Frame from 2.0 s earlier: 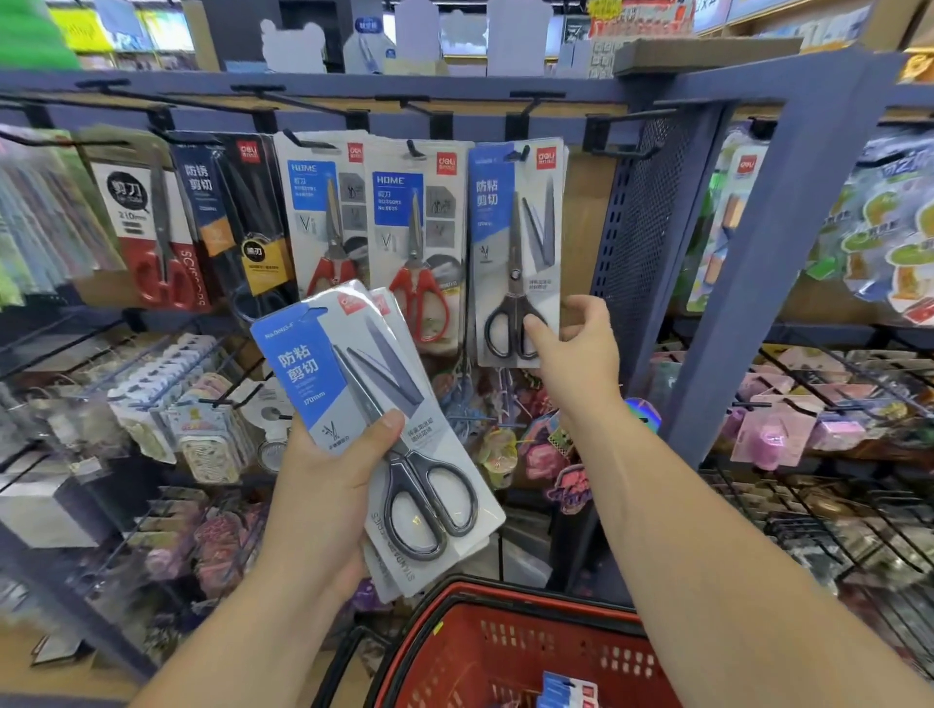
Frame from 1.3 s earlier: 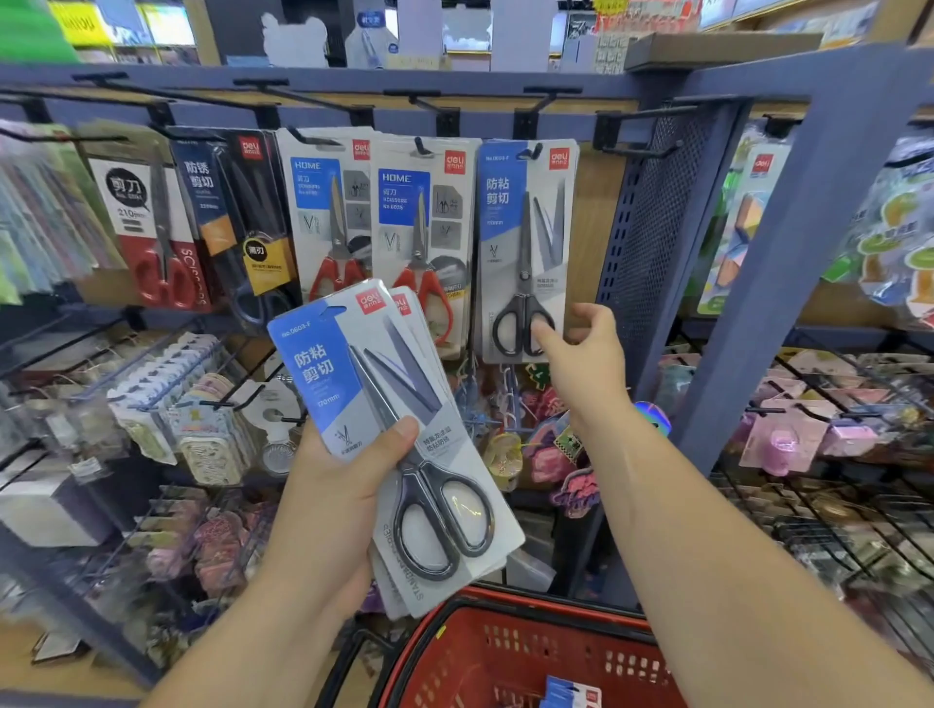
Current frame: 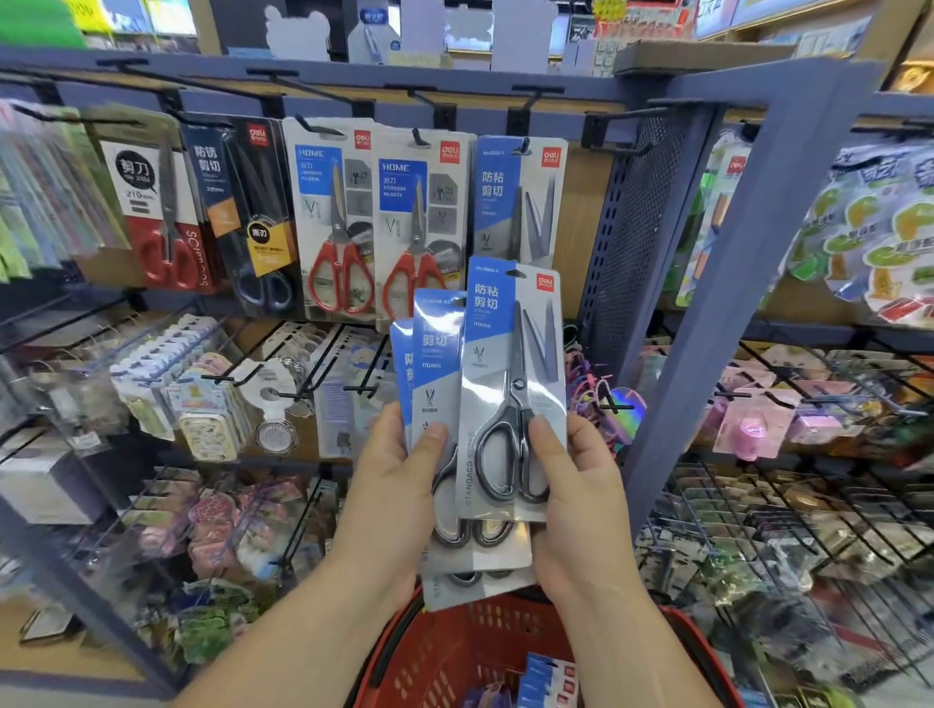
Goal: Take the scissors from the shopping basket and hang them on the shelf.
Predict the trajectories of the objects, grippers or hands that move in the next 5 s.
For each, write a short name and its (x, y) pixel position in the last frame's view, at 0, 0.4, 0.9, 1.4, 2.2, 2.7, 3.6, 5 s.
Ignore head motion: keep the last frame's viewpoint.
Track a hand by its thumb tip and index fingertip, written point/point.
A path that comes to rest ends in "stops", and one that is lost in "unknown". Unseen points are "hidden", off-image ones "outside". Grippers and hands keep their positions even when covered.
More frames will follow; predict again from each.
black scissors in blue-white pack: (512, 388) (539, 343) (526, 262) (515, 244) (514, 229) (514, 229) hidden hidden
black scissors in blue-white pack: (441, 409) (431, 408) (400, 378) (397, 372) (478, 400) (536, 303) (513, 251) (522, 189)
black scissors in blue-white pack: (403, 372) (363, 359) (328, 332) (325, 329) (403, 388) (410, 416) (391, 386) (549, 354)
left hand: (437, 424)/(449, 398) (397, 400)/(407, 370) (368, 379)/(378, 350) (369, 377)/(380, 345) (430, 405)/(433, 380) (391, 394)/(399, 358) (372, 369)/(378, 329) (472, 430)/(463, 385)
right hand: (530, 422)/(523, 413) (563, 384)/(561, 375) (544, 301)/(549, 297) (531, 306)/(548, 318) (499, 440)/(497, 411) (554, 362)/(558, 333) (529, 297)/(532, 305) (547, 418)/(545, 404)

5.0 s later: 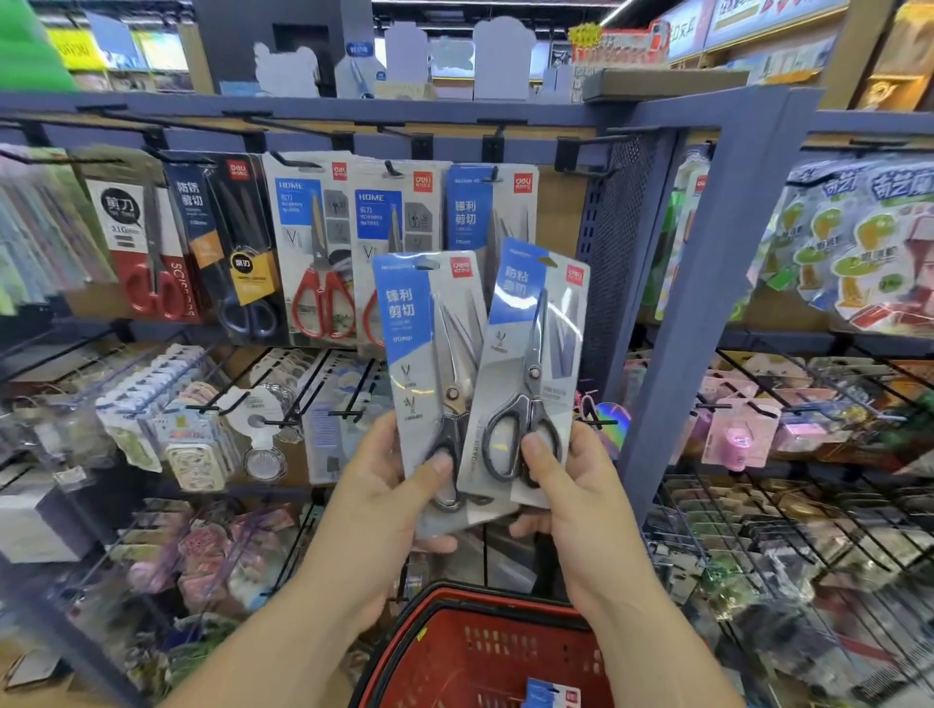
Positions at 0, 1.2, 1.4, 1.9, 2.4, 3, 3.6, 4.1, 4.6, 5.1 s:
black scissors in blue-white pack: (525, 374) (536, 295) (542, 296) (540, 297) hidden hidden hidden hidden hidden hidden
black scissors in blue-white pack: (435, 382) (454, 281) (468, 277) (473, 284) (491, 277) (492, 290) hidden hidden hidden hidden
left hand: (450, 453)/(441, 408) (414, 316)/(432, 300) (433, 305)/(450, 291) (439, 323)/(456, 315) (461, 331)/(468, 361) (417, 516)/(407, 506) outside outside/(352, 704) outside/(357, 703) outside
right hand: (525, 438)/(524, 423) (551, 340)/(544, 349) (559, 343)/(550, 351) (564, 343)/(543, 359) (510, 326)/(514, 335) (537, 479)/(538, 476) outside outside outside outside

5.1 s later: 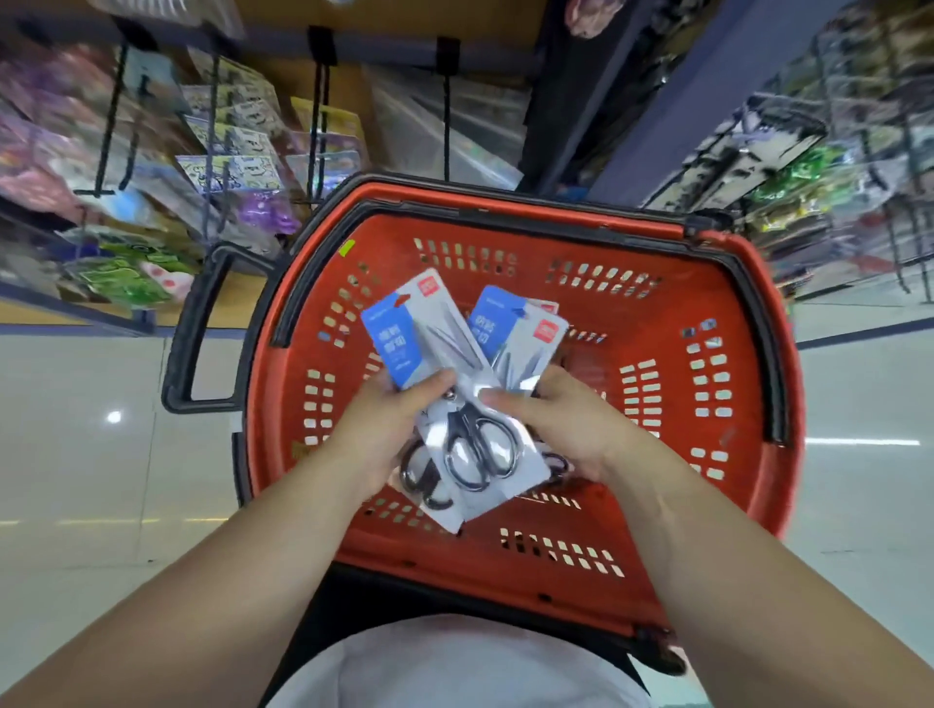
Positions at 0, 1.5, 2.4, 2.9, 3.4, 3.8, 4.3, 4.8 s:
blue scissors in blue-white pack: hidden hidden (424, 379) (422, 386) (419, 385) (436, 375) (527, 509) (694, 494)
black scissors in blue-white pack: (518, 358) (509, 350) (274, 356) (267, 352) (271, 352) (274, 360) (382, 467) (466, 499)
black scissors in blue-white pack: (455, 397) (406, 385) (190, 284) (186, 289) (189, 286) (186, 290) (309, 367) (350, 391)
left hand: (451, 380)/(456, 369) (404, 363)/(400, 336) (286, 342)/(271, 305) (274, 350)/(266, 314) (274, 349)/(263, 315) (280, 351)/(271, 313) (401, 451)/(389, 397) (482, 466)/(468, 409)
right hand: (478, 397)/(467, 376) (548, 359)/(533, 351) (453, 375)/(479, 371) (438, 375)/(465, 383) (438, 374)/(445, 377) (464, 357)/(462, 359) (558, 461)/(535, 409) (673, 537)/(645, 421)

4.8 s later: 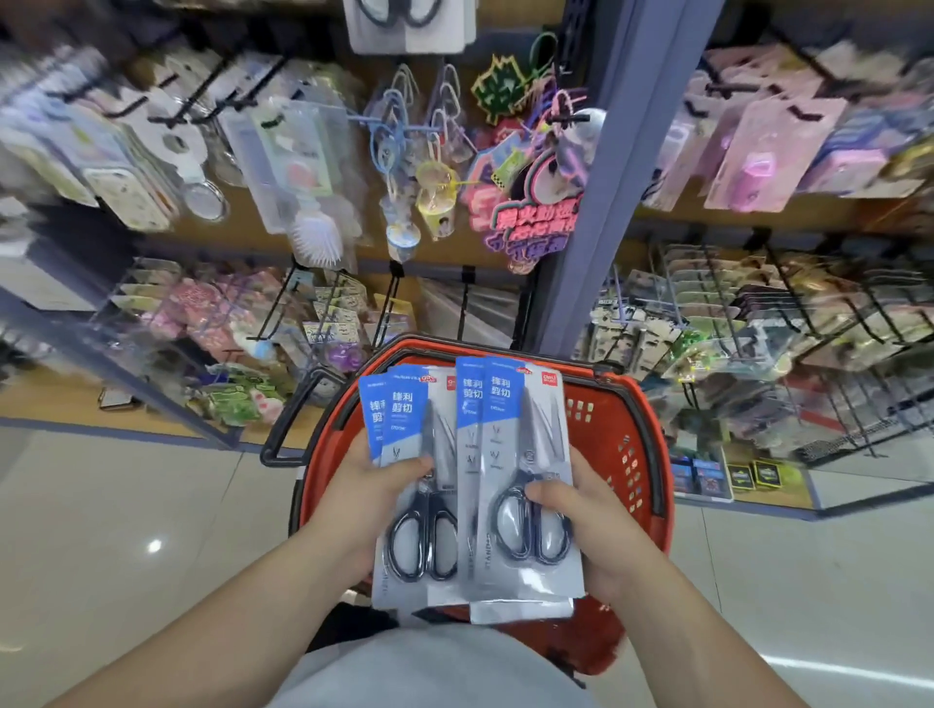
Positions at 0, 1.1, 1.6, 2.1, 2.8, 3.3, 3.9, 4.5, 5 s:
blue scissors in blue-white pack: (528, 479) (446, 445) (400, 418) (367, 379) (517, 121) outside outside outside outside
blue scissors in blue-white pack: (468, 474) (335, 449) (316, 405) (293, 354) (238, 175) outside outside outside outside
left hand: (430, 469)/(425, 434) (379, 452)/(405, 452) (369, 404)/(393, 380) (361, 341)/(392, 338) (283, 196)/(279, 138) outside outside outside (375, 5)/outside
right hand: (516, 500)/(515, 448) (446, 473)/(452, 434) (407, 439)/(423, 395) (384, 402)/(401, 350) (536, 155)/(536, 120) outside outside outside (349, 101)/outside

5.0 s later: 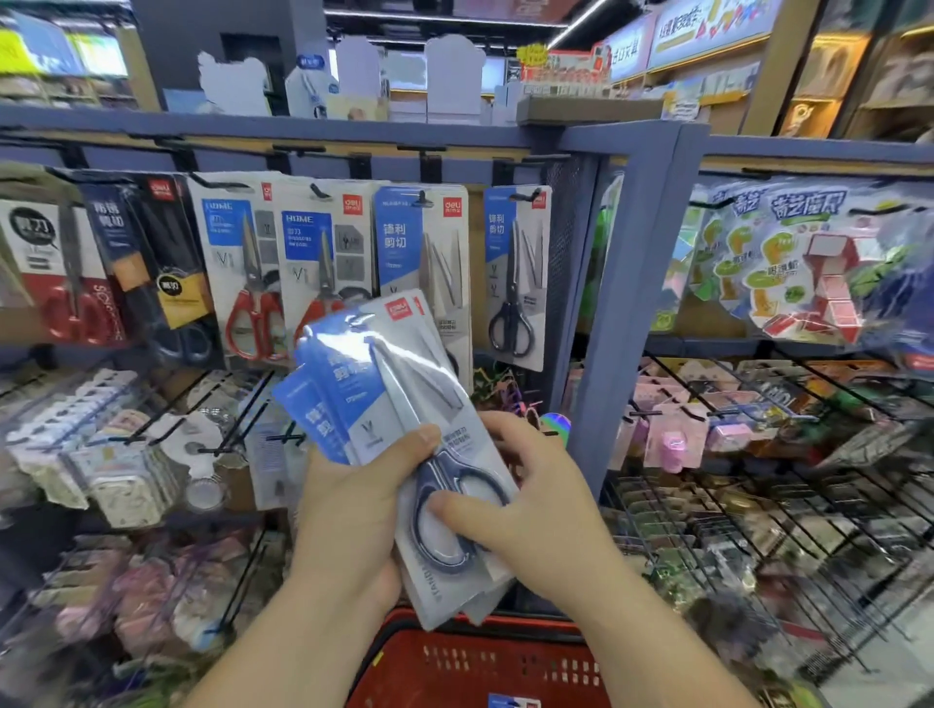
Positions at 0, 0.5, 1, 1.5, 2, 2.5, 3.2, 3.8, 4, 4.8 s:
blue scissors in blue-white pack: (413, 453) (506, 413) (535, 326) (516, 292) (517, 278) (512, 279) (512, 279) hidden hidden hidden
blue scissors in blue-white pack: hidden (411, 459) (391, 441) (368, 435) (366, 443) (421, 468) (512, 419) (520, 300) (515, 293) (514, 282)
blue scissors in blue-white pack: hidden hidden hidden hidden hidden hidden (407, 483) (368, 465) (354, 466) (379, 457)
left hand: (447, 439)/(416, 395) (434, 422)/(424, 398) (388, 406)/(371, 374) (366, 401)/(354, 361) (362, 411)/(353, 373) (427, 419)/(420, 395) (419, 440)/(403, 408) (376, 423)/(361, 381) (366, 424)/(351, 381) (389, 410)/(379, 373)
right hand: (433, 500)/(451, 422) (496, 450)/(513, 420) (545, 360)/(550, 346) (525, 314)/(520, 337) (535, 319)/(553, 333) (425, 527)/(465, 434) (531, 439)/(522, 438) (539, 325)/(538, 339) (530, 323)/(529, 357) (380, 549)/(433, 416)

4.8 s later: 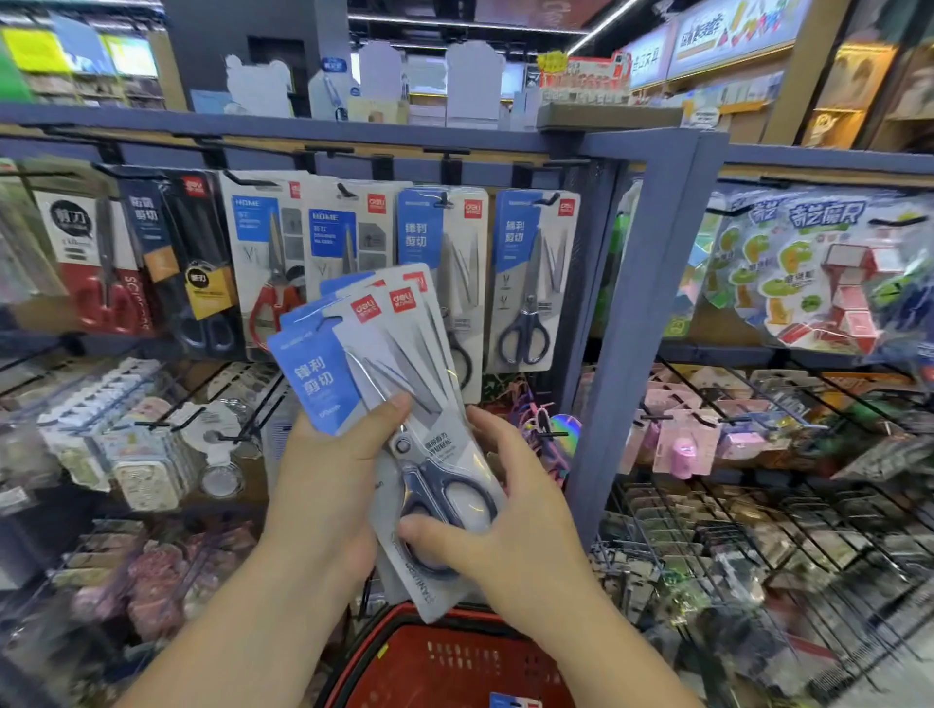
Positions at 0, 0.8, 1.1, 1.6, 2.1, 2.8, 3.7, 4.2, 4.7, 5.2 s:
blue scissors in blue-white pack: (397, 445) (540, 381) (556, 302) (531, 293) (526, 273) stops
black scissors in blue-white pack: hidden (412, 462) (395, 441) (382, 435) (383, 433) (501, 429) (435, 303) (442, 292) (438, 294) (411, 286)
black scissors in blue-white pack: hidden hidden hidden hidden hidden (399, 436) (278, 449) (269, 446) (284, 446) (357, 435)
left hand: (406, 401)/(397, 366) (419, 428)/(408, 395) (401, 407)/(393, 376) (382, 406)/(377, 372) (383, 408)/(377, 373) (433, 456)/(438, 414) (283, 445)/(275, 397) (270, 442)/(263, 398) (286, 441)/(276, 395) (338, 450)/(330, 411)
right hand: (396, 534)/(449, 409) (555, 419)/(552, 409) (568, 340)/(571, 332) (542, 326)/(539, 337) (504, 378)/(513, 375) (484, 466)/(511, 440) (457, 340)/(456, 355) (460, 335)/(467, 360) (459, 349)/(493, 358) (350, 480)/(373, 454)

